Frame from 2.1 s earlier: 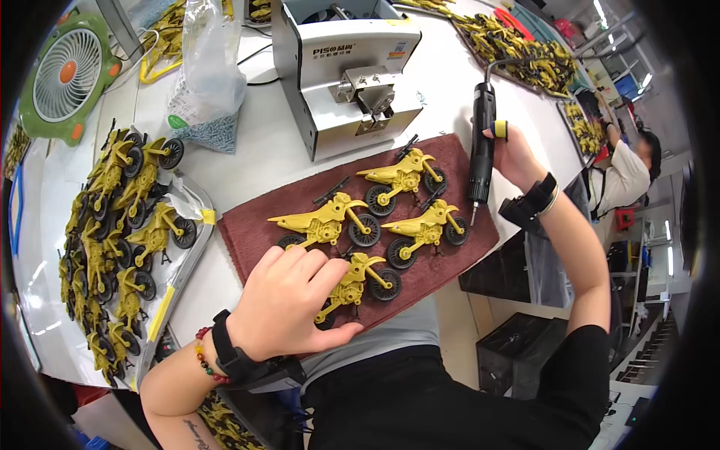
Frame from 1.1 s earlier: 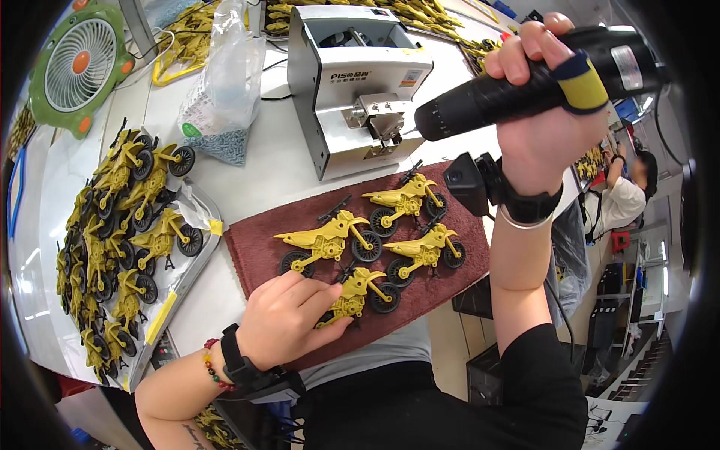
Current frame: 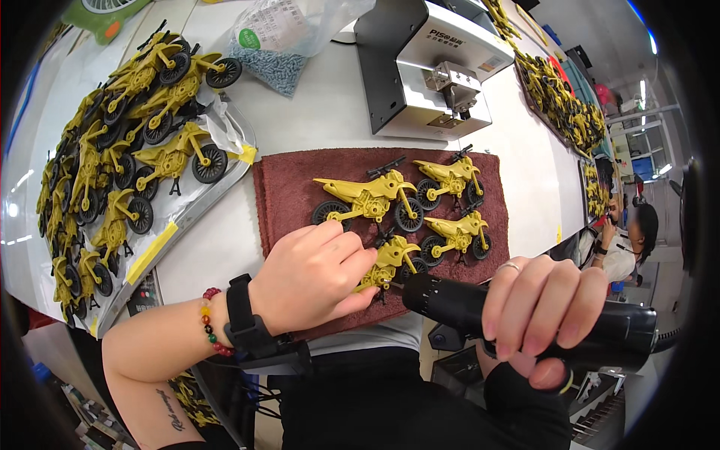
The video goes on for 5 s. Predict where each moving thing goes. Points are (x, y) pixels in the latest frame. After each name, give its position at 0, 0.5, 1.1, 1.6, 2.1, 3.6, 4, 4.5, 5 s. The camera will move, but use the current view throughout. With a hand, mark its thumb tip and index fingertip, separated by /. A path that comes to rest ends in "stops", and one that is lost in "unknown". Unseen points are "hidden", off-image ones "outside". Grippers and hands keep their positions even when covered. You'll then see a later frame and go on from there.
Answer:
black electric screwdriver: (534, 318) (523, 328) (504, 334) (590, 91) (581, 167) (601, 110) (574, 80) (567, 306) (546, 314)
right hand: (526, 381)/(567, 336) (514, 393)/(554, 348) (472, 395)/(516, 368) (624, 75)/(613, 47) (629, 168)/(623, 130) (649, 103)/(638, 71) (589, 46)/(584, 31) (573, 366)/(609, 317) (532, 361)/(567, 323)

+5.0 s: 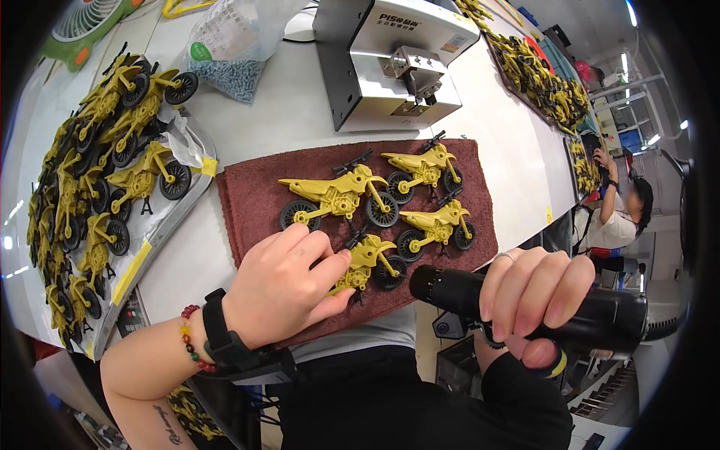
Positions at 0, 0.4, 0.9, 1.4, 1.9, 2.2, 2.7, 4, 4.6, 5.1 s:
black electric screwdriver: (531, 306) (519, 319) (519, 313) (609, 123) (532, 47) (556, 114) (455, 348) (547, 57) (563, 135) (535, 41)
left hand: (339, 291)/(341, 261) (344, 293)/(349, 261) (342, 293)/(348, 256) (361, 317)/(371, 275) (361, 303)/(371, 257) (373, 292)/(395, 258) (390, 287)/(395, 254) (373, 289)/(392, 257) stops
right hand: (519, 358)/(555, 315) (499, 382)/(542, 341) (521, 381)/(560, 337) (650, 121)/(645, 88) (550, 0)/outside (625, 115)/(613, 75) (452, 434)/(506, 385) (579, 26)/(561, 5) (621, 113)/(610, 71) (551, 4)/outside

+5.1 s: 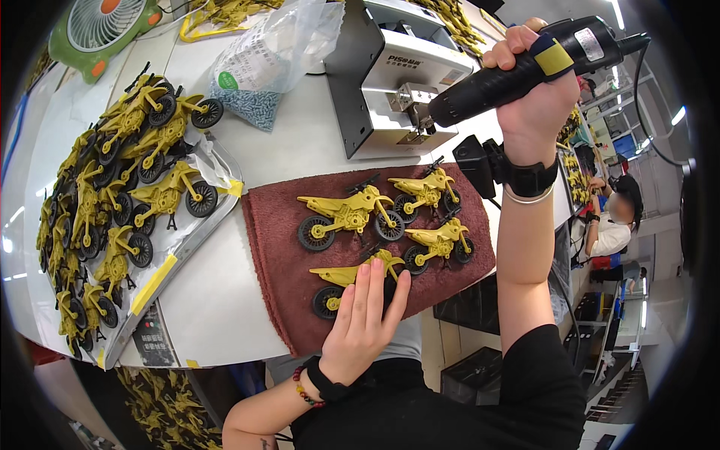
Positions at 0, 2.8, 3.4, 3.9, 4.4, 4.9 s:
black electric screwdriver: (523, 73) (452, 127) (461, 135) (459, 137) (480, 161) (484, 163)
left hand: (382, 301)/(401, 273) (361, 318)/(385, 269) (328, 299)/(330, 255) (372, 303)/(337, 198) unknown
right hand: (537, 39)/(527, 29) (469, 117)/(462, 120) (476, 114)/(465, 114) (473, 116)/(464, 115) (497, 132)/(489, 130) (497, 135)/(490, 135)

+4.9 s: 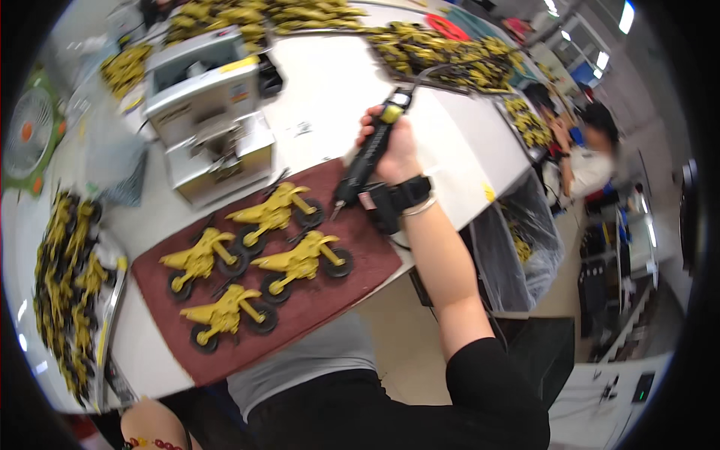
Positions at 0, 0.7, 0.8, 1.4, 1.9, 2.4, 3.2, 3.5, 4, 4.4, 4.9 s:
black electric screwdriver: (375, 146) (350, 146) (351, 145) (354, 137) (399, 145) (393, 118) (186, 114) (132, 230) (129, 262) (132, 270) (247, 64)
left hand: outside/(268, 417) outside/(283, 417) outside/(271, 415) (243, 380)/(240, 338) (291, 342)/(249, 263) (201, 275)/(190, 248) (206, 271)/(194, 248) (208, 272)/(197, 248) (208, 272)/(199, 246) (210, 273)/(199, 250) (209, 274)/(199, 253)
right hand: (381, 109)/(370, 112) (360, 109)/(349, 112) (361, 110)/(348, 112) (363, 109)/(364, 112) (407, 100)/(398, 101) (456, 53)/(427, 27) (169, 76)/(180, 57) (117, 253)/(142, 186) (119, 299)/(145, 227) (127, 312)/(144, 236) (238, 1)/outside

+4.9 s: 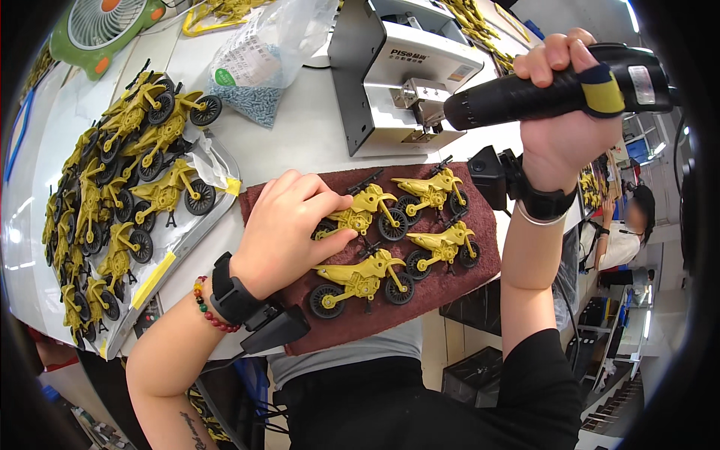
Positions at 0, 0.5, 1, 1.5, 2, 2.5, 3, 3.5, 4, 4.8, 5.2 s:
black electric screwdriver: (554, 92) (535, 163) (492, 129) (451, 134) (555, 158) (503, 169) (548, 138) (576, 117) (594, 102) (558, 180) (540, 200)
left hand: (343, 234)/(342, 208) (344, 235)/(344, 208) (335, 236)/(338, 203) (316, 231)/(324, 203) (344, 240)/(350, 205) (350, 238)/(343, 214) (376, 204)/(368, 182) (381, 228)/(374, 203) (343, 236)/(346, 206) stops
right hand: (586, 61)/(576, 45) (585, 159)/(562, 113) (401, 172)/(434, 134) (424, 172)/(430, 112) (484, 208)/(483, 127) (526, 231)/(499, 159) unknown

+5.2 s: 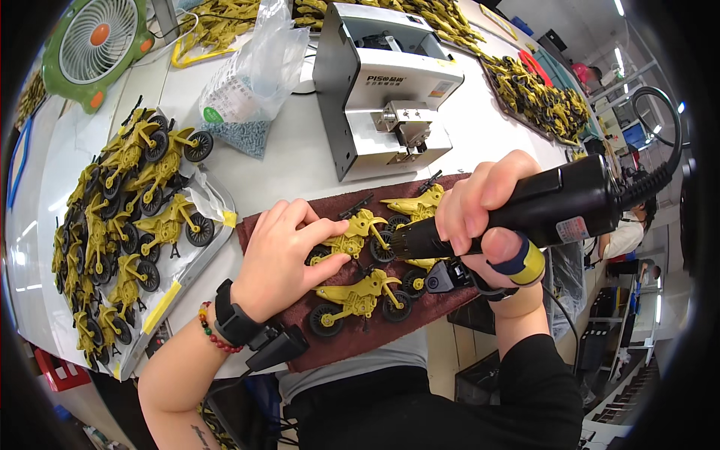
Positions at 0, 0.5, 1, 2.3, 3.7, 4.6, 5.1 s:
black electric screwdriver: (512, 217) (511, 232) (509, 216) (456, 207) (525, 98) (402, 139) (387, 136)
left hand: (338, 259)/(340, 230) (338, 258)/(341, 226) (339, 257)/(340, 226) (400, 318)/(391, 258) (402, 317)/(395, 247) (405, 317)/(396, 260) (404, 319)/(392, 263)
right hand: (491, 244)/(495, 192) (502, 273)/(505, 205) (516, 289)/(519, 196) (475, 246)/(461, 149) (555, 56)/(536, 39) (349, 147)/(349, 97) (286, 192)/(304, 118)

